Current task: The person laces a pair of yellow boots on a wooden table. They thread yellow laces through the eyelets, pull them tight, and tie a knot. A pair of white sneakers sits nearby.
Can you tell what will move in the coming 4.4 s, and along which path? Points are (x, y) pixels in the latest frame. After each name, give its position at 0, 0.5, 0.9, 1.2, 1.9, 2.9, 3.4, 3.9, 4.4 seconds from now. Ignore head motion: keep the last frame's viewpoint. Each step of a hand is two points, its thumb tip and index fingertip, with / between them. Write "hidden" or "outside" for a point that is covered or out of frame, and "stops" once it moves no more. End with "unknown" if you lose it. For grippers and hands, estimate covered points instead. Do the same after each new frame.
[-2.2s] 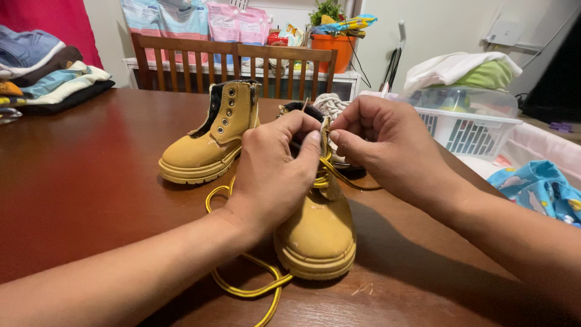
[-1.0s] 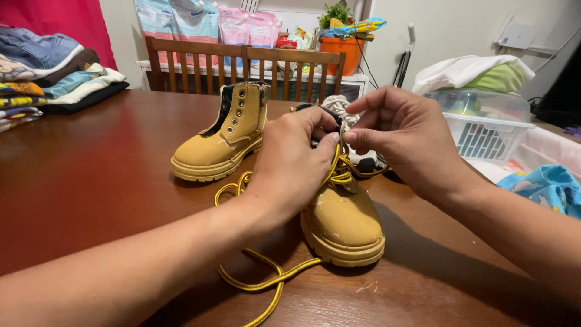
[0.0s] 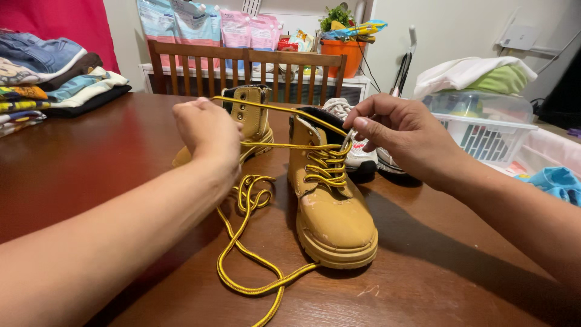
yellow shoelace: (318, 153) (319, 158) (328, 164) (325, 161) (329, 157) (327, 162) (327, 167) (331, 158) (334, 159)
left hand: (202, 95)/(208, 105) (217, 61)/(225, 68) (310, 95)/(328, 100) (275, 101)/(286, 105) (314, 133)/(304, 139) (311, 137)/(303, 139) (314, 132)/(312, 117) (306, 133)/(310, 126) (320, 141)/(309, 131)
right hand: (357, 121)/(348, 128) (352, 126)/(343, 126) (390, 152)/(377, 159) (384, 127)/(358, 128) (326, 119)/(322, 105) (330, 121)/(322, 103) (326, 128)/(319, 101) (392, 95)/(392, 79) (365, 123)/(365, 136)

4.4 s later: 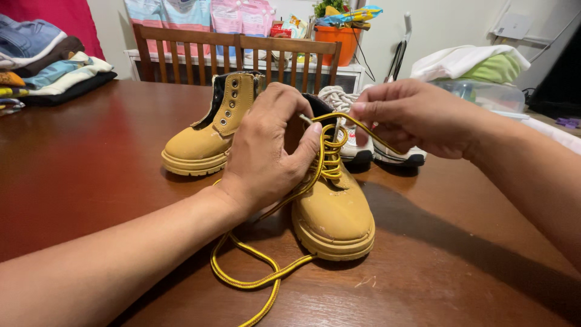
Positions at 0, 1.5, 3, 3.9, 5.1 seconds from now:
yellow shoelace: (330, 147) (324, 146) (341, 157) (338, 148) (322, 142)
left hand: (315, 127)/(304, 117) (336, 101)/(335, 96) (349, 119)/(351, 116) (332, 120)/(358, 97) (283, 135)/(283, 128)
right hand: (362, 109)/(361, 123) (344, 105)/(341, 109) (372, 154)/(352, 152) (361, 131)/(360, 132) (356, 130)/(360, 137)

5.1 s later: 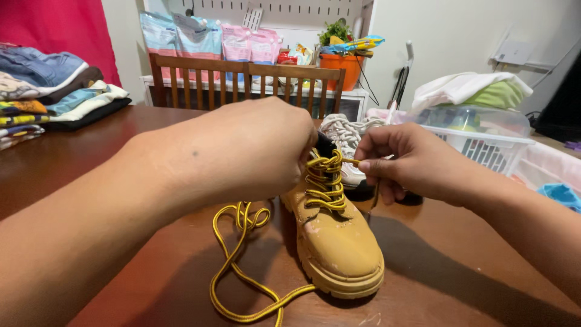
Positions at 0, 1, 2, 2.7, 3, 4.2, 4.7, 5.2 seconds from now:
yellow boot: (332, 223) (323, 214) (335, 226) stops
yellow shoelace: (325, 177) (326, 174) (350, 178) (339, 159) (332, 160) (331, 158) (334, 172) (335, 182)
left hand: (288, 173)/(288, 165) (326, 135)/(318, 151) (355, 192)/(351, 176) (340, 173)/(333, 162) (335, 162)/(325, 143) (331, 177)/(345, 159) (327, 156)/(331, 139) (331, 166)/(336, 138)
right hand: (357, 164)/(361, 170) (341, 160)/(345, 195) (339, 170)/(340, 187) (352, 151)/(346, 155) (339, 168)/(345, 161) (349, 141)/(346, 158) (345, 149)/(344, 152) (344, 152)/(336, 153)

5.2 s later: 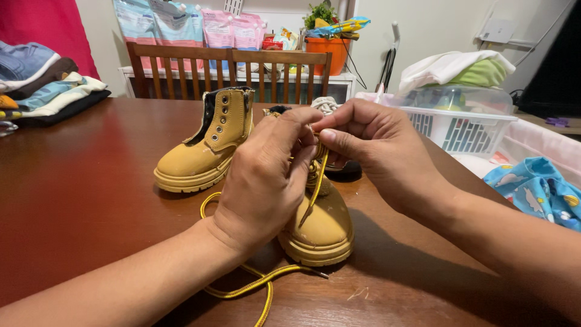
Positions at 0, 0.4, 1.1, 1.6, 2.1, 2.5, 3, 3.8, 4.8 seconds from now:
yellow boot: (318, 204) (318, 204) (318, 204) (318, 204) (313, 189) (313, 163) (300, 131) (303, 130) (306, 131)
yellow shoelace: (319, 162) (316, 153) (313, 157) (305, 144) (296, 136) (308, 108) stops
white sneaker with red logo: (327, 111) (327, 111) (327, 111) (327, 111) (327, 111) (327, 111) (327, 111) (345, 127) (350, 144)
white sneaker with red logo: (374, 109) (374, 109) (374, 109) (374, 109) (374, 109) (374, 109) (380, 106) (385, 111) (383, 123)
left hand: (314, 145)/(316, 115) (306, 144)/(304, 117) (301, 144)/(304, 134) (282, 142)/(275, 123) (304, 158)/(268, 122) (353, 218)/(272, 127) (320, 164)/(269, 104) (326, 176)/(271, 113) (320, 175)/(276, 113)
right hand: (327, 131)/(319, 133) (332, 127)/(323, 133) (332, 131)/(320, 128) (339, 125)/(346, 119) (328, 154)/(326, 149) (335, 153)/(341, 132) (344, 179)/(345, 129) (365, 176)/(347, 145) (380, 144)/(390, 122)

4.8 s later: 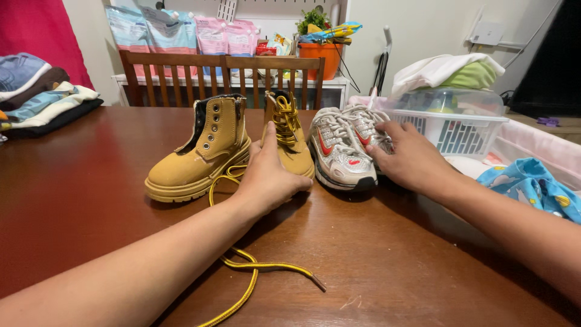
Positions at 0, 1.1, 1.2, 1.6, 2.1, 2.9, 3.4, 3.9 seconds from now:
yellow boot: (202, 153) (193, 158) (202, 159) (227, 173) (241, 182) (254, 178) (268, 218) (270, 214)
yellow shoelace: (240, 256) (240, 256) (226, 256) (252, 253) (272, 247) (277, 241) (314, 246) (321, 239)
white sneaker with red logo: (340, 150) (336, 143) (337, 145) (342, 134) stops
white sneaker with red logo: (370, 129) (384, 136) stops
left hand: (310, 182)/(264, 121) (236, 143)/(219, 94) (234, 137)/(225, 95) (247, 105)/(233, 117) (264, 106)/(253, 129) (284, 146)/(272, 145) (296, 164)/(284, 167) (264, 150)/(264, 134)
right hand: (370, 150)/(380, 127) (333, 163)/(335, 137) (332, 164)/(331, 132) (310, 222)/(297, 206) (319, 207)/(305, 197) (320, 205)/(306, 196) (328, 204)/(305, 192) (318, 166)/(299, 171)

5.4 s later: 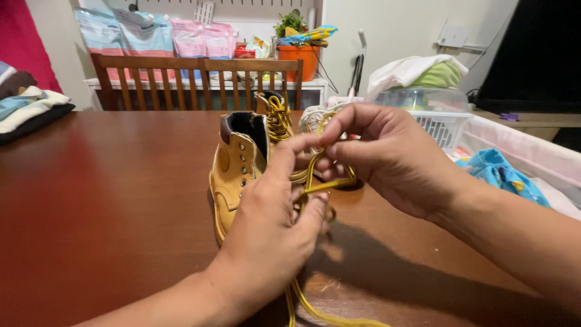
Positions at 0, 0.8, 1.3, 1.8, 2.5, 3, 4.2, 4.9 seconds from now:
yellow boot: (241, 177) (241, 177) (241, 177) (278, 205) (287, 205) stops
yellow shoelace: (316, 195) (344, 190) (330, 192) (334, 197) (335, 212) (330, 277) (329, 278) (329, 283)
left hand: (327, 195)/(324, 138) (322, 183)/(326, 177) (322, 185)/(317, 178) (272, 193)/(251, 133) (290, 187)/(280, 137) (272, 188)/(285, 162) (293, 159)/(288, 174) (271, 142)/(278, 147)
right hand: (334, 153)/(329, 140) (353, 144)/(355, 131) (351, 147)/(349, 152) (362, 149)/(366, 150) (332, 175)/(318, 167) (284, 202)/(285, 194) (298, 196)/(298, 185) (312, 188)/(304, 177)

